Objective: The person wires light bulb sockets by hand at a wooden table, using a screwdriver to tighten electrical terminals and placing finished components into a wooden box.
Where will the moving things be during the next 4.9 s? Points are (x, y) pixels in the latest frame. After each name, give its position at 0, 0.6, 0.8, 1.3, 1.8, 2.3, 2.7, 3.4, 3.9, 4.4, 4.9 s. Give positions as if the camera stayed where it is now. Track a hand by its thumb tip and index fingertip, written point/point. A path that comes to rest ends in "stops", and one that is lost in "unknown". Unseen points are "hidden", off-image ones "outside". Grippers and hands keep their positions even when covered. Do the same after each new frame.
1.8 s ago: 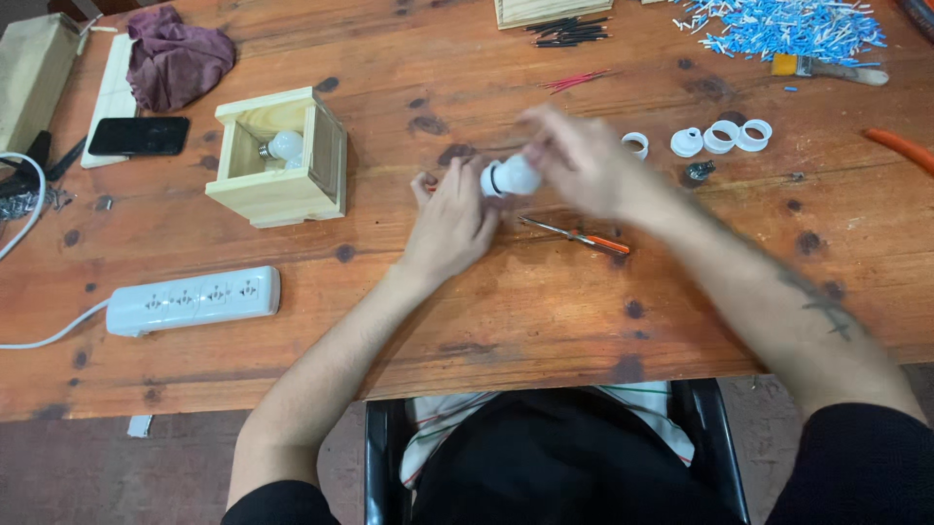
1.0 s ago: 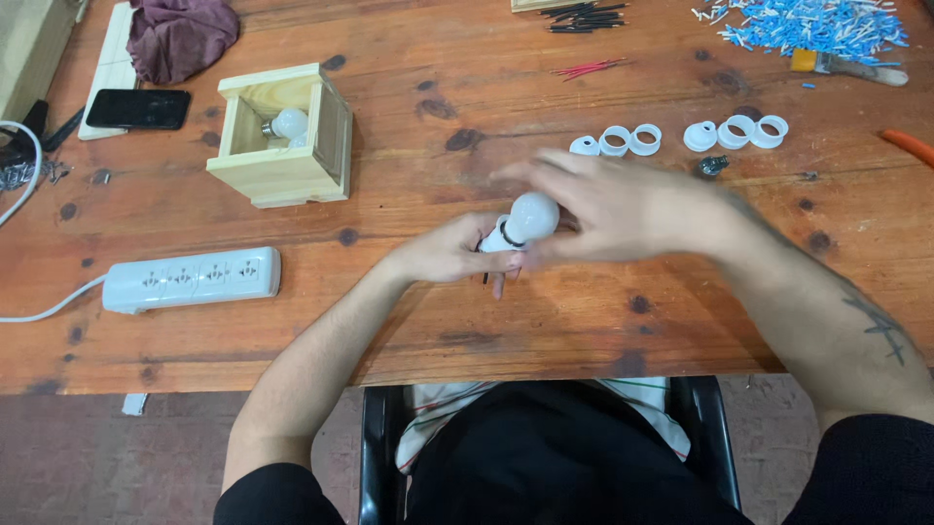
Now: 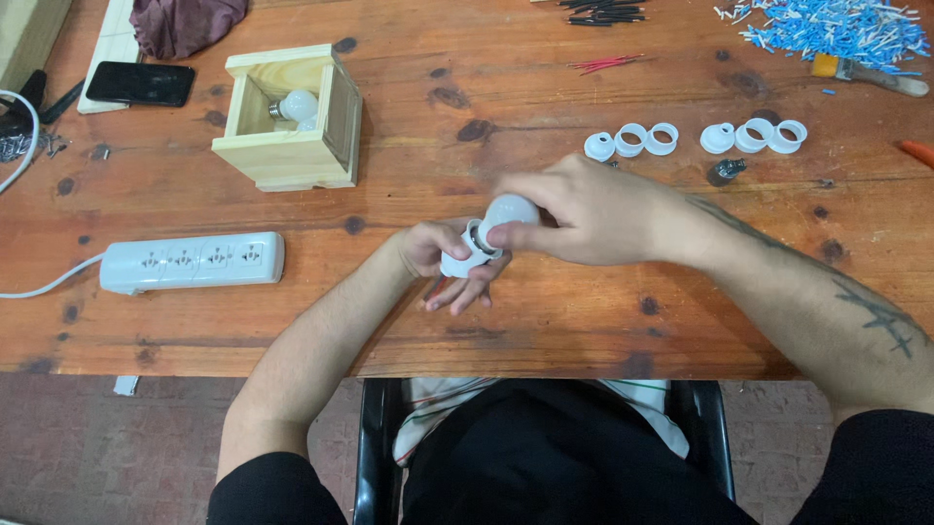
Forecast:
white light bulb: (509, 220) (497, 166) (413, 74) (252, 103) (263, 140) (278, 131) stops
white plastic socket ring: (480, 242) (490, 222) (498, 188) (507, 186) (498, 185) (502, 187) (513, 205) (536, 242) (527, 225) (503, 209) (543, 135)
white plastic socket ring: (467, 254) (478, 241) (493, 207) (503, 204) (493, 202) (500, 206) (504, 218) (511, 237) (515, 240) (481, 260) (500, 207)
white domed socket cap: (455, 265) (467, 255) (486, 225) (497, 219) (488, 218) (496, 221) (497, 235) (499, 259) (506, 262) (467, 274) (493, 221)
dark metal socket core: hidden (489, 222) hidden hidden hidden (500, 186) hidden hidden (539, 217) (487, 252) (504, 197)
short red wire: hidden hidden hidden (494, 253) (479, 259) (492, 264) hidden hidden hidden (425, 305) hidden
short black wire: (472, 277) (481, 256) (484, 249) (484, 249) (484, 248) (498, 256) (495, 263) (489, 275) (498, 279) (436, 295) hidden
left hand: (464, 263)/(477, 275) (471, 238)/(487, 266) (494, 199)/(512, 221) (504, 193)/(527, 213) (498, 189)/(515, 213) (506, 205)/(520, 209) (559, 257)/(564, 241) (530, 276)/(563, 240) (539, 272)/(546, 266) (469, 274)/(502, 304) (513, 218)/(513, 195)
right hand: (493, 248)/(492, 218) (496, 188)/(469, 161) (400, 100)/(382, 54) (245, 108)/(240, 104) (265, 146)/(266, 144) (282, 100)/(309, 100) (486, 179)/(514, 155) (545, 254)/(519, 245) (520, 236)/(550, 227) (506, 227)/(509, 220) (541, 145)/(543, 127)

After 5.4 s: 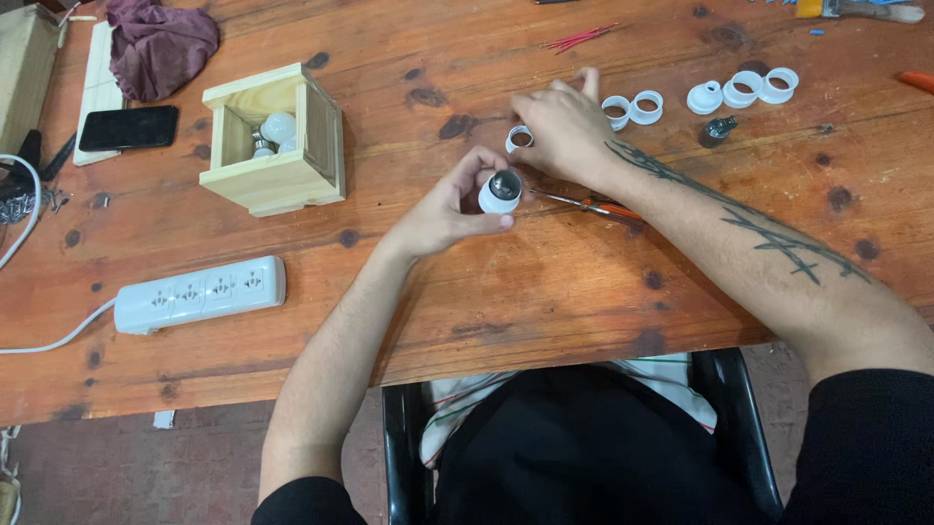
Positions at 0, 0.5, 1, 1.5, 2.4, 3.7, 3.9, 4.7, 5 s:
white plastic socket ring: (499, 195) (511, 189) (502, 193) (492, 197) (490, 121) (489, 149) stops
white domed socket cap: (493, 206) hidden hidden hidden (490, 255) (476, 198) (443, 167) (463, 159) (462, 160)
dark metal socket core: (505, 185) hidden hidden hidden (494, 240) (562, 90) (587, 95) (541, 130) (519, 165)
short red wire: hidden hidden hidden hidden hidden (522, 144) (543, 141) (498, 135) (487, 119)
short black wire: hidden hidden hidden hidden hidden (525, 138) (548, 137) (508, 132) (504, 122)
left hand: (513, 221)/(504, 178) (530, 218)/(511, 174) (516, 264)/(521, 243) (514, 214)/(506, 202) (519, 293)/(496, 275) (512, 218)/(494, 199) (443, 164)/(436, 158) (476, 182)/(452, 137) (520, 185)/(510, 135)
right hand: (509, 160)/(519, 123) (498, 163)/(521, 123) (471, 221)/(483, 204) (484, 217)/(499, 182) (498, 145)/(482, 114) (541, 120)/(535, 82) (569, 110)/(565, 81) (561, 128)/(547, 114) (533, 154)/(513, 155)

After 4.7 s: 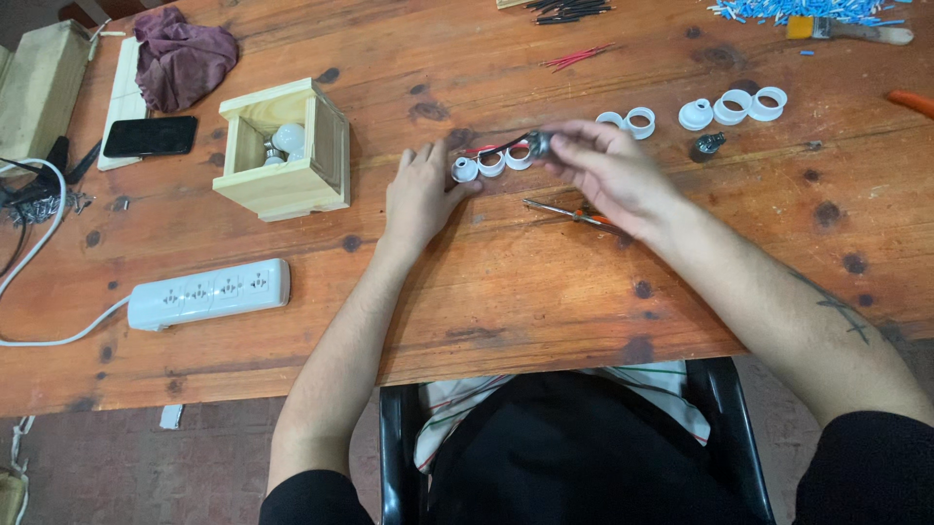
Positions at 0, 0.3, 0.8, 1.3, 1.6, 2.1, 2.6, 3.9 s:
dark metal socket core: (537, 144) (515, 177) (483, 185) (484, 200) (489, 203) (494, 209) (494, 211) (481, 198)
short red wire: (496, 149) (485, 133) (457, 145) (478, 175) (487, 179) (498, 187) (496, 192) (467, 171)
short black wire: (505, 146) (501, 136) (468, 149) (486, 174) (495, 176) (504, 187) (503, 189) (484, 168)
orange-handled screwdriver: (576, 214) (574, 216) (571, 218) (556, 195) (557, 198) (557, 207) (562, 205) (569, 205)
left hand: (476, 192)/(454, 149) (515, 196)/(507, 148) (501, 194)/(498, 172) (497, 208)/(501, 194) (501, 213)/(504, 198) (503, 216)/(506, 205) (504, 218)/(508, 205) (493, 202)/(497, 190)
right hand: (556, 142)/(543, 129) (528, 167)/(510, 168) (579, 233)/(590, 200) (575, 195)/(572, 195) (572, 197)/(567, 200) (571, 205)/(569, 206) (572, 213)/(574, 201) (570, 217)/(578, 203)

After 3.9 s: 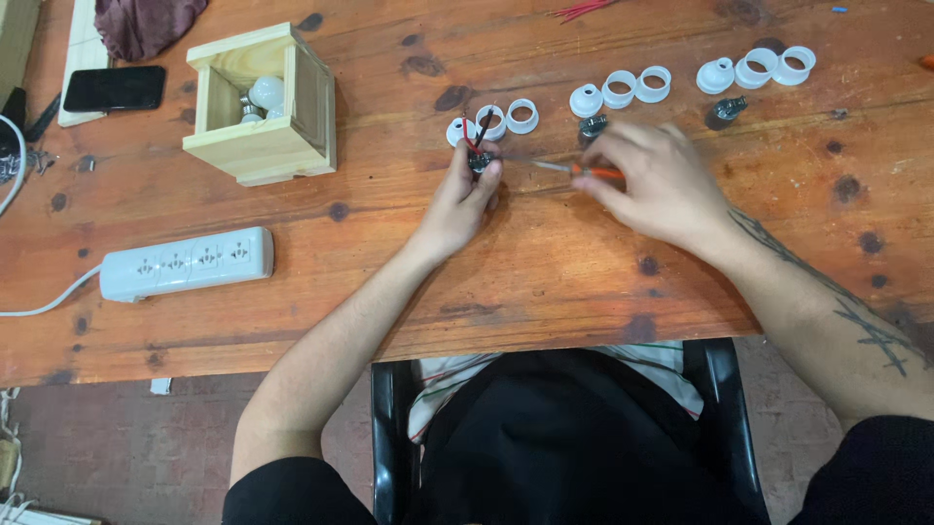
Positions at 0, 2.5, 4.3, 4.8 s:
dark metal socket core: (480, 162) (503, 184) (498, 188) (484, 183)
short red wire: (466, 131) hidden hidden outside
short black wire: (485, 128) (516, 143) (493, 151) (485, 145)
orange-handled screwdriver: (579, 171) (580, 197) stops
left hand: (494, 167)/(498, 154) (529, 194)/(522, 173) (531, 194)/(507, 184) (512, 179)/(508, 161)

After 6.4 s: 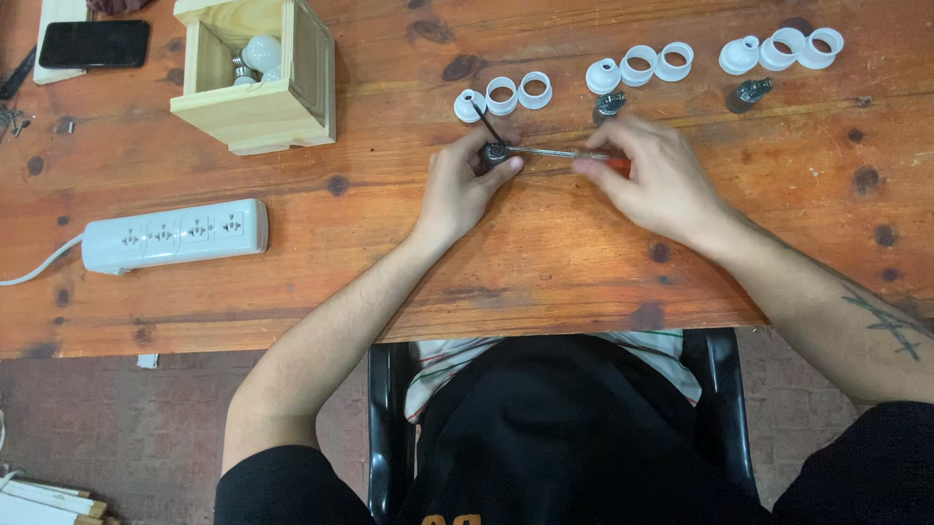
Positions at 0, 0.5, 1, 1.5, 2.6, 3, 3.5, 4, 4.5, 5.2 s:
short black wire: (483, 120) (478, 123) (487, 129) (498, 134) (496, 128) (496, 126) (489, 115) (500, 128) (482, 114) (516, 138)
orange-handled screwdriver: (578, 155) (576, 155) (580, 168) (593, 163) (599, 172) (576, 189) (560, 171) (581, 192) (551, 164) hidden
left hand: (526, 161)/(519, 144) (524, 162)/(511, 149) (531, 166)/(524, 153) (529, 163)/(530, 143) (518, 164)/(520, 138) (502, 158)/(508, 155) (488, 147)/(511, 151) (499, 156)/(518, 155) (489, 144)/(506, 146) (513, 178)/(514, 165)
right hand: (588, 163)/(587, 165) (580, 166)/(585, 155) (586, 152)/(600, 183) (599, 147)/(616, 188) (598, 153)/(601, 204) (578, 182)/(545, 183) (589, 175)/(559, 157) (586, 172)/(554, 204) (576, 179)/(552, 157) (523, 176)/(527, 129)

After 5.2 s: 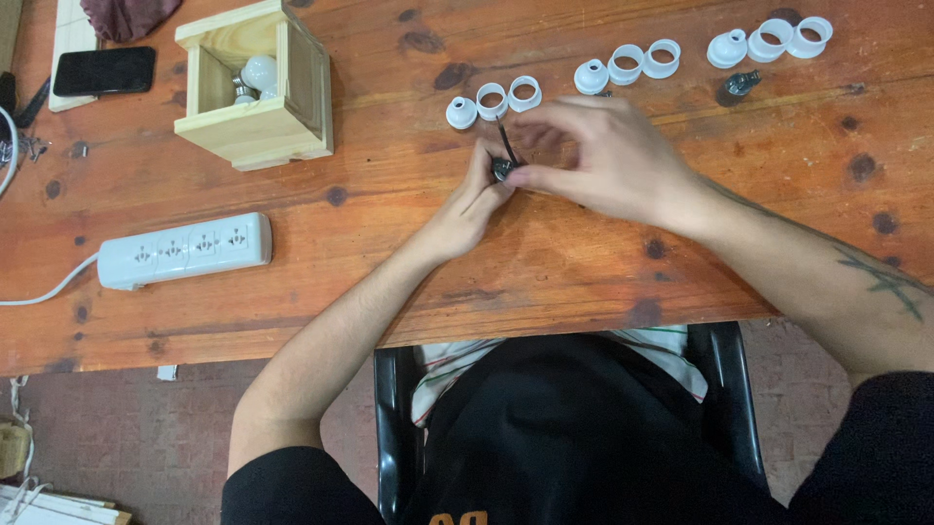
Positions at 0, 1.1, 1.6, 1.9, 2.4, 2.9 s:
dark metal socket core: (502, 169) (476, 165) (475, 150) (475, 147) (469, 133) (469, 133)
left hand: (507, 183)/(507, 170) (484, 176)/(481, 149) (477, 153)/(468, 128) (476, 150)/(466, 125) (483, 227)/(479, 209) (358, 371)/(384, 349)

